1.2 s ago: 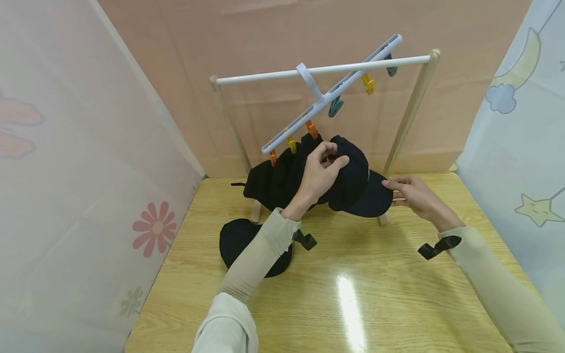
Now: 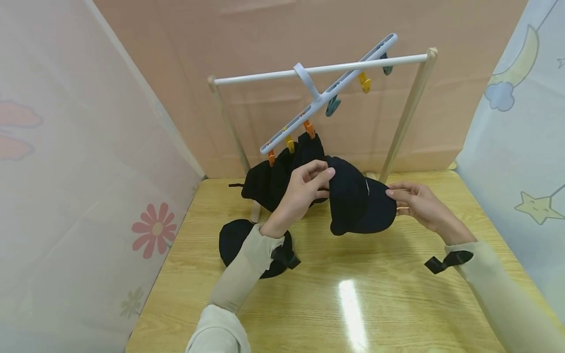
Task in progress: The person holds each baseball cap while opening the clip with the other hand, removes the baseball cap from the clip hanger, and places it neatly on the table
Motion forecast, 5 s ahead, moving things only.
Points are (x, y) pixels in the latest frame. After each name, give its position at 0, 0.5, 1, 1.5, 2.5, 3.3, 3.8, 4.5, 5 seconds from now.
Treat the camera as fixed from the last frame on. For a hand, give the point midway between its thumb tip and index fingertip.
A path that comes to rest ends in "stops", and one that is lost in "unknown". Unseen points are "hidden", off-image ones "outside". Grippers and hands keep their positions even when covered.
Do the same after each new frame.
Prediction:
black baseball cap with white R: (358, 200) (353, 210) (347, 218) (337, 220) (314, 228) (302, 231) (294, 232) (284, 233) (279, 236)
left hand: (339, 173) (332, 185) (320, 194) (308, 197) (286, 207) (274, 214) (267, 216) (255, 222) (251, 225)
right hand: (394, 193) (390, 198) (388, 204) (384, 208) (358, 218) (343, 223) (335, 225) (326, 227) (321, 228)

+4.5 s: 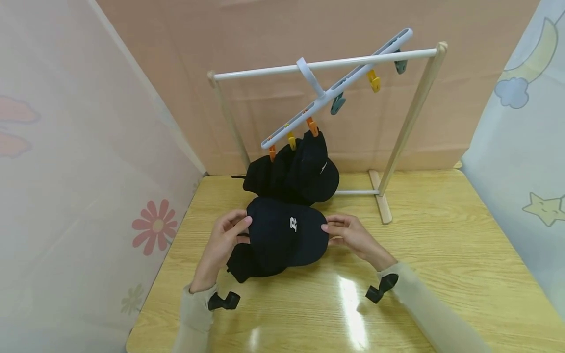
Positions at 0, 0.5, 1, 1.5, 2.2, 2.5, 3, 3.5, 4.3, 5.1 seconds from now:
black baseball cap with white R: (283, 232) (278, 234) (271, 237) (266, 239) (265, 242) (264, 243) (265, 244) (265, 244) (265, 245) (269, 247)
left hand: (253, 221) (250, 223) (242, 226) (237, 230) (236, 233) (237, 235) (239, 238) (238, 238) (240, 227) (258, 204)
right hand: (326, 227) (321, 228) (312, 230) (306, 233) (303, 235) (303, 236) (304, 239) (305, 240) (315, 224) (326, 194)

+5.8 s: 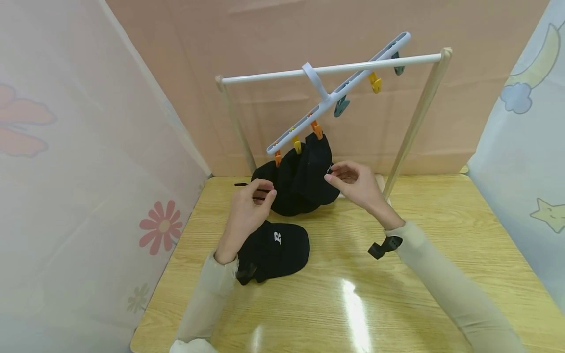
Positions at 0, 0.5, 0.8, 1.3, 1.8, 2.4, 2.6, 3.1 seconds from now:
left hand: (278, 191) (288, 181) (294, 175) (299, 167) (302, 162) (309, 159) (311, 158) unknown
right hand: (334, 174) (337, 163) (337, 157) (330, 144) (327, 134) (322, 123) (319, 120) unknown

